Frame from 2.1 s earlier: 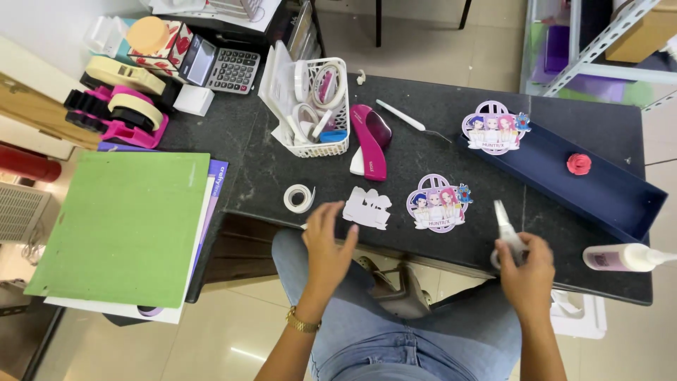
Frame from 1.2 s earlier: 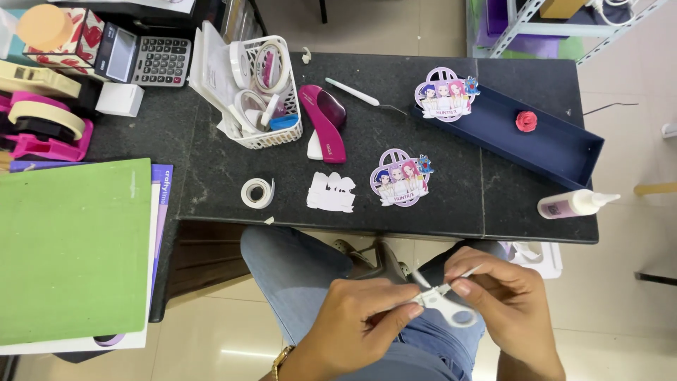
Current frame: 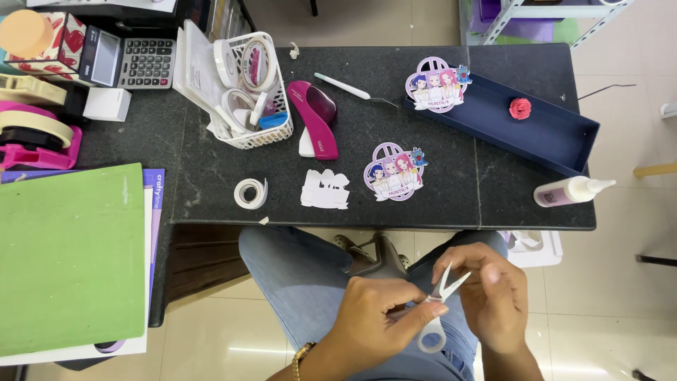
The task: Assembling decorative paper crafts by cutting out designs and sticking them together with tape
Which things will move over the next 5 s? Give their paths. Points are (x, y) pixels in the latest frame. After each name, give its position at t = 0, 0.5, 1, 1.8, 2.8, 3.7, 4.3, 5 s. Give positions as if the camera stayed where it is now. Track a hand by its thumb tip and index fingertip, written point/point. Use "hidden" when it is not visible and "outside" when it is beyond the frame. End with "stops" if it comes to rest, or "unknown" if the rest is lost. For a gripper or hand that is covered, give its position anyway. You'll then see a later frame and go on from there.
small white scissors: (436, 303) (427, 294) (386, 295) (209, 189) stops
paper cutout of three girls with white back: (325, 189) (325, 189) (325, 189) (325, 189) (348, 238) (381, 267) (382, 268) (383, 273)
left hand: (444, 305)/(421, 318) (434, 298)/(403, 314) (383, 281)/(391, 279) (267, 194)/(259, 188) (362, 247)/(364, 236) (389, 270)/(389, 255) stops
right hand: (489, 267)/(446, 267) (444, 275)/(444, 277) (559, 239)/(548, 254) (383, 225)/(378, 214) (376, 254)/(373, 249) (399, 258)/(395, 255) (402, 257)/(395, 253) (395, 258)/(391, 257)

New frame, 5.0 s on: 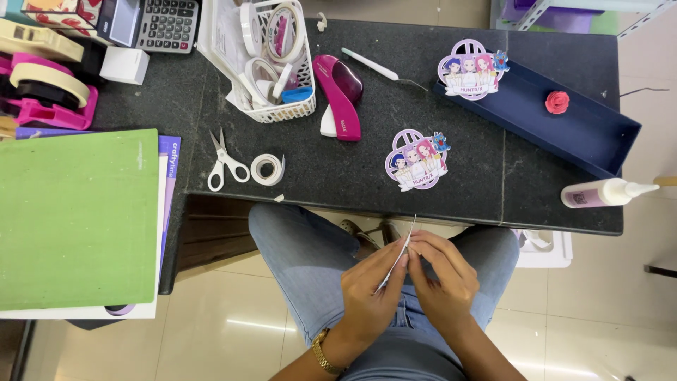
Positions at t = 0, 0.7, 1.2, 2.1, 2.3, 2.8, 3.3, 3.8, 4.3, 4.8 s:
paper cutout of three girls with white back: (398, 259) (377, 228) (392, 244) (408, 245) (410, 247) (410, 252) (409, 261) (423, 246) (451, 278) (432, 246)
left hand: (403, 257)/(407, 241) (389, 244)/(390, 236) (400, 252)/(399, 257) (404, 264)/(415, 259) (401, 269)/(408, 274) (404, 273)/(409, 276) (405, 272)/(409, 279) (408, 261)/(422, 260) (446, 282)/(457, 277) (428, 269)/(414, 225)
right hand: (414, 246)/(409, 244) (427, 242)/(421, 240) (417, 246)/(414, 245) (414, 261)/(412, 253) (410, 265)/(407, 259) (414, 265)/(407, 264) (425, 256)/(421, 270) (597, 331)/(596, 333) (437, 306)/(462, 261) (424, 266)/(433, 232)

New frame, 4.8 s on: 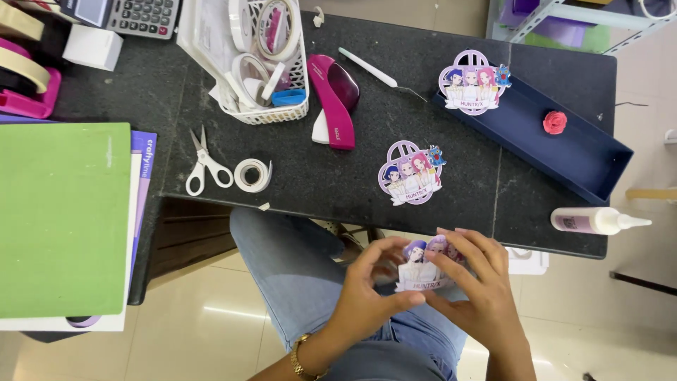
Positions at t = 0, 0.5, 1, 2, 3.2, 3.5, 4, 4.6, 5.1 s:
paper cutout of three girls with white back: (426, 267) (418, 256) (452, 232) (434, 216) (412, 194) stops
left hand: (424, 296)/(409, 245) (398, 247)/(395, 250) (399, 207)/(392, 162) (391, 208)/(396, 162) (392, 207)/(394, 160) (394, 204)/(393, 160) (392, 204)/(393, 158) (392, 206)/(392, 159) (391, 200)/(392, 159)
right hand: (417, 287)/(429, 254) (416, 285)/(424, 249) (450, 253)/(454, 222) (434, 233)/(442, 203) (414, 213)/(420, 187) stops

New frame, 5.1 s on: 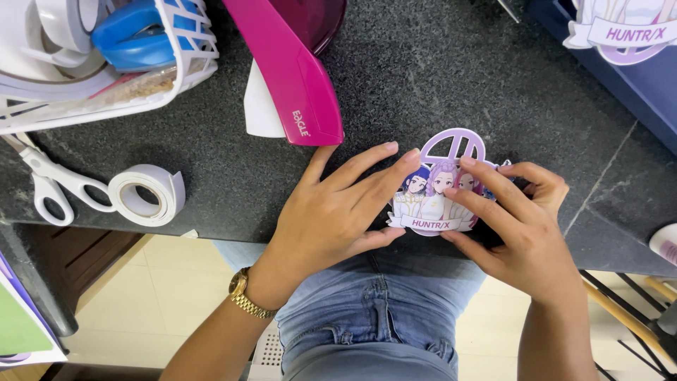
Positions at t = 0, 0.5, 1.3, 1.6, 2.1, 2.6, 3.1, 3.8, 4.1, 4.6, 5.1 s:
paper cutout of three girls with white back: (435, 198) (434, 197) (436, 196) (436, 195) (436, 190) (436, 190) (436, 190) (436, 190) (441, 191) (427, 259) outside
purple HUNTR/X paper topper: (449, 176) (449, 176) (449, 176) (449, 176) (449, 176) (449, 176) (449, 176) (449, 176) (445, 178) (429, 243) (400, 363)
purple HUNTR/X paper topper: (624, 25) (624, 25) (624, 25) (624, 25) (624, 25) (624, 25) outside (592, 16) outside (645, 140) (460, 241)
left hand: (403, 219)/(414, 161) (403, 222)/(420, 167) (414, 234)/(413, 188) (407, 216)/(412, 188) (408, 239)/(413, 214) (405, 248)/(404, 225) (304, 272)/(278, 255) (202, 326)/(139, 297) (401, 269)/(438, 243) (390, 288)/(417, 295) outside
right hand: (442, 229)/(449, 192) (442, 228)/(450, 193) (443, 227)/(451, 191) (447, 235)/(466, 198) (452, 241)/(465, 216) (454, 244)/(460, 220) outside (629, 38)/(644, 53) outside (668, 167)/(663, 101) (588, 216)/(528, 190)

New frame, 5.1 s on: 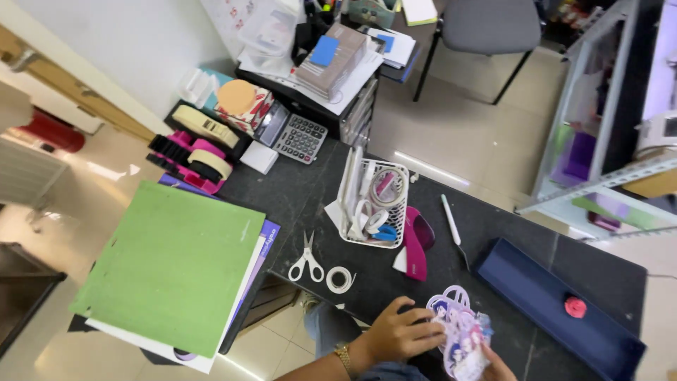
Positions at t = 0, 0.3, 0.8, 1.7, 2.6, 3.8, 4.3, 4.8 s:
paper cutout of three girls with white back: (444, 314) (443, 276) (482, 317) outside (320, 188) (320, 184) (309, 192) (309, 188)
purple HUNTR/X paper topper: (452, 310) (445, 276) (482, 317) outside (320, 184) (321, 181) (311, 189) (311, 185)
purple HUNTR/X paper topper: (467, 347) (439, 308) (469, 344) outside (380, 177) (363, 158) (355, 164) (354, 161)
white plastic basket of tapes: (376, 202) (376, 202) (376, 194) (498, 351) (506, 327) stops
left hand: (441, 336)/(444, 338) (371, 272)/(375, 257) (352, 202)/(353, 188) (471, 315)/(487, 309) (303, 186)/(306, 184) (308, 189)/(299, 174) (298, 197)/(286, 180) (354, 236)/(343, 204)
right hand: (524, 344)/(498, 333) (458, 307)/(446, 297) (487, 364)/(487, 349) outside (396, 176)/(396, 174) (371, 170)/(371, 173) (366, 180)/(373, 183) (370, 221)/(382, 175)

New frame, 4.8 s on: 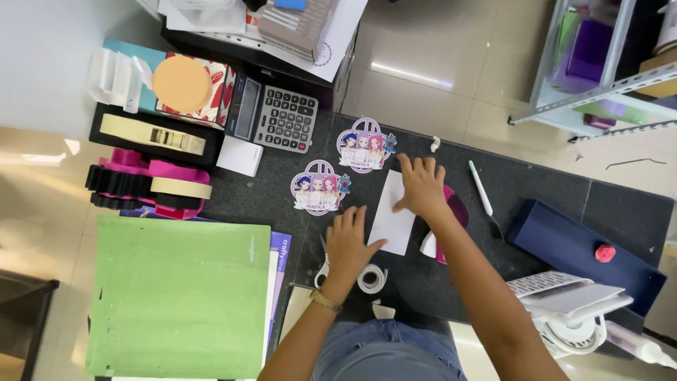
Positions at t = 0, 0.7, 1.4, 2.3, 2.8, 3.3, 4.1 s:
white rectangular paper sheet: (392, 215) (439, 285) outside (588, 336) (552, 267) hidden hidden
left hand: (384, 243)/(365, 207) (407, 287)/(399, 286) (556, 364)/(560, 352) unknown
right hand: (394, 214)/(400, 157) (493, 281)/(482, 272) outside (592, 327)/(607, 335) (549, 265)/(560, 275) (671, 270)/(676, 257) (609, 261)/(603, 254)

